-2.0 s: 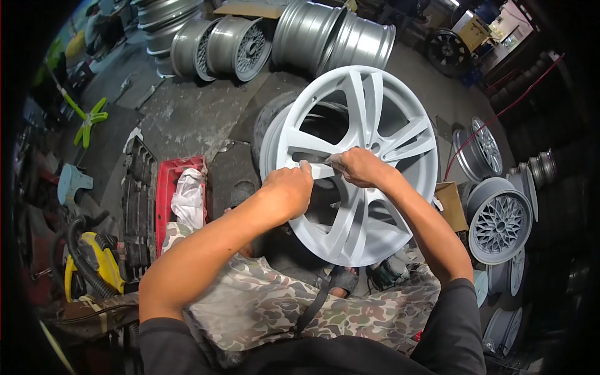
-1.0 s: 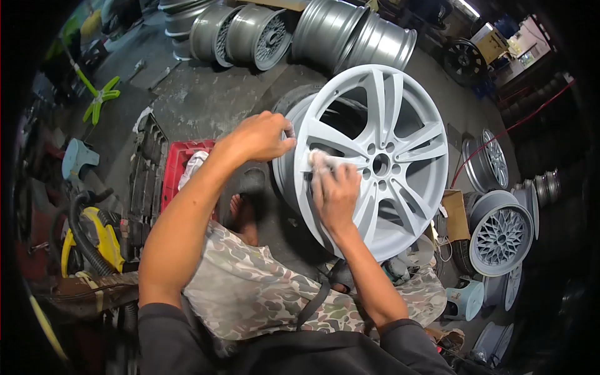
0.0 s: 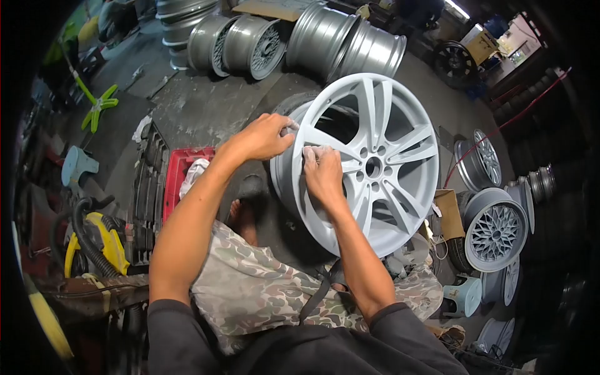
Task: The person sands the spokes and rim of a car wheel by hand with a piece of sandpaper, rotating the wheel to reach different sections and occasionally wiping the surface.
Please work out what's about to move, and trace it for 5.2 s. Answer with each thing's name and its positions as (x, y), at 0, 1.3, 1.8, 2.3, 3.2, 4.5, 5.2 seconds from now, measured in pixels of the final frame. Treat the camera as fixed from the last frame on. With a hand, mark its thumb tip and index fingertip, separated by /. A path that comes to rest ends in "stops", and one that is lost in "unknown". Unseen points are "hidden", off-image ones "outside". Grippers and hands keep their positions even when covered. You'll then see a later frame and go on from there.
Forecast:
small piece of sandpaper: (310, 153) (308, 116) (296, 170) (300, 195) (325, 227) (322, 193) (311, 184)
left hand: (290, 136)/(294, 127) (266, 130)/(267, 124) (266, 132)/(266, 126) (272, 137)/(271, 134) (294, 141)/(287, 148) (289, 151)/(284, 152) (287, 146)/(280, 150)
right hand: (307, 152)/(309, 153) (309, 131)/(302, 116) (312, 188)/(300, 178) (301, 215)/(293, 199) (321, 235)/(320, 225) (317, 203)/(320, 200) (310, 185)/(313, 187)

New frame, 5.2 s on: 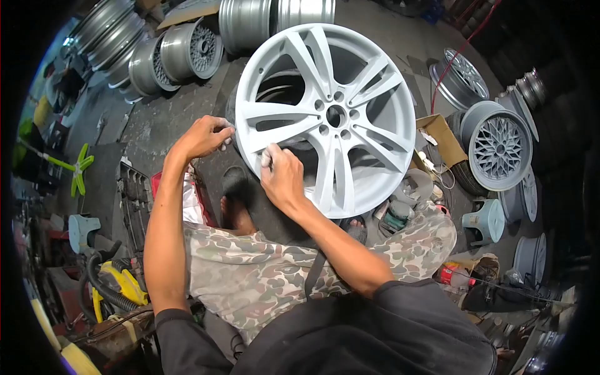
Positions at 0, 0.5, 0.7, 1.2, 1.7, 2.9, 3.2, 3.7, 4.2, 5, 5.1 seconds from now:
light grey five-double-spoke car wheel: (328, 120) (328, 120) (327, 120) (326, 120) (325, 121) (333, 120) (332, 119) (328, 121) (320, 122) (307, 130) (310, 128)
small piece of sandpaper: (267, 157) (339, 140) (329, 162) (329, 152) (363, 164) (399, 154) (390, 149) (377, 165) (313, 199) (329, 160) (325, 161)
left hand: (232, 131)/(230, 137) (238, 117)/(234, 114) (272, 145)/(268, 104) (291, 137)/(286, 113) (283, 79)/(276, 84) (252, 133)/(243, 145) (247, 124)/(247, 147) (249, 75)/(238, 97) (231, 79)/(228, 107) (237, 80)/(236, 103) (239, 82)/(238, 105)
right hand: (267, 159)/(270, 159) (333, 139)/(338, 130) (321, 161)/(327, 153) (322, 154)/(336, 149) (352, 169)/(353, 166) (395, 154)/(395, 153) (387, 143)/(387, 149) (375, 161)/(375, 165) (312, 197)/(317, 191) (320, 163)/(328, 160) (320, 161)/(326, 159)

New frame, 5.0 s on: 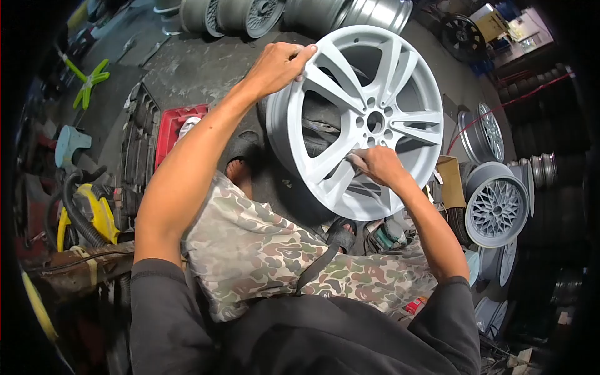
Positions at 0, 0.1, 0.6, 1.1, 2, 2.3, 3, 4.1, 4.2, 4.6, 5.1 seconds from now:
small piece of sandpaper: (356, 160) (353, 160) (380, 147) (343, 178) (335, 185) (332, 189) (329, 186) (333, 195) (345, 196) (356, 156) (343, 171)
left hand: (320, 48)/(303, 69) (319, 50)/(302, 71) (317, 59)/(300, 74) (336, 77)/(321, 78) (326, 103)/(326, 81) (326, 103)/(325, 81) (330, 105)/(325, 86) (327, 103)/(321, 89) (327, 102)/(321, 89) (325, 105)/(321, 91) (333, 106)/(329, 79)
right hand: (349, 160)/(354, 160) (349, 158)/(353, 159) (377, 146)/(375, 148) (344, 181)/(343, 175) (335, 185)/(340, 182) (329, 192)/(334, 186) (325, 193)/(329, 184) (326, 199)/(332, 197) (339, 203)/(343, 200) (353, 161)/(356, 159) (338, 174)/(344, 171)

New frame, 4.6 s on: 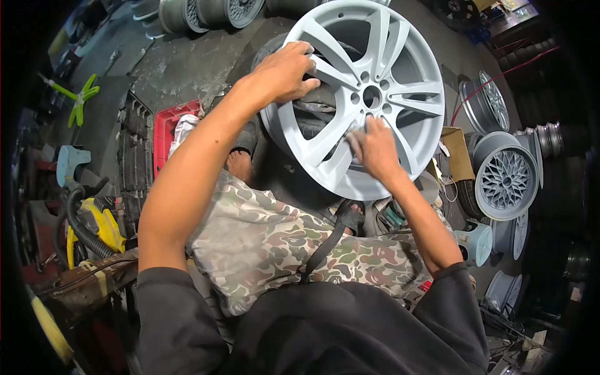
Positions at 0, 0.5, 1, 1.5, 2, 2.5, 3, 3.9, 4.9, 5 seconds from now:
small piece of sandpaper: (354, 134) (343, 150) (335, 166) (346, 171) (341, 183) (325, 184) (315, 180) (331, 194) (307, 176) (299, 154)
left hand: (314, 84)/(309, 70) (324, 84)/(316, 57) (332, 77)/(317, 59) (328, 76)/(315, 57) (328, 72)/(315, 52) (326, 72)/(314, 53) (323, 73)/(315, 53) (319, 74)/(316, 56) (314, 76)/(316, 53) (315, 76)/(319, 52)
right hand: (352, 140)/(355, 137) (337, 154)/(344, 150) (332, 170)/(337, 164) (348, 179)/(344, 163) (342, 194)/(339, 179) (328, 197)/(321, 179) (327, 192)/(314, 178) (346, 192)/(320, 189) (304, 188)/(307, 169) (297, 168)/(300, 149)

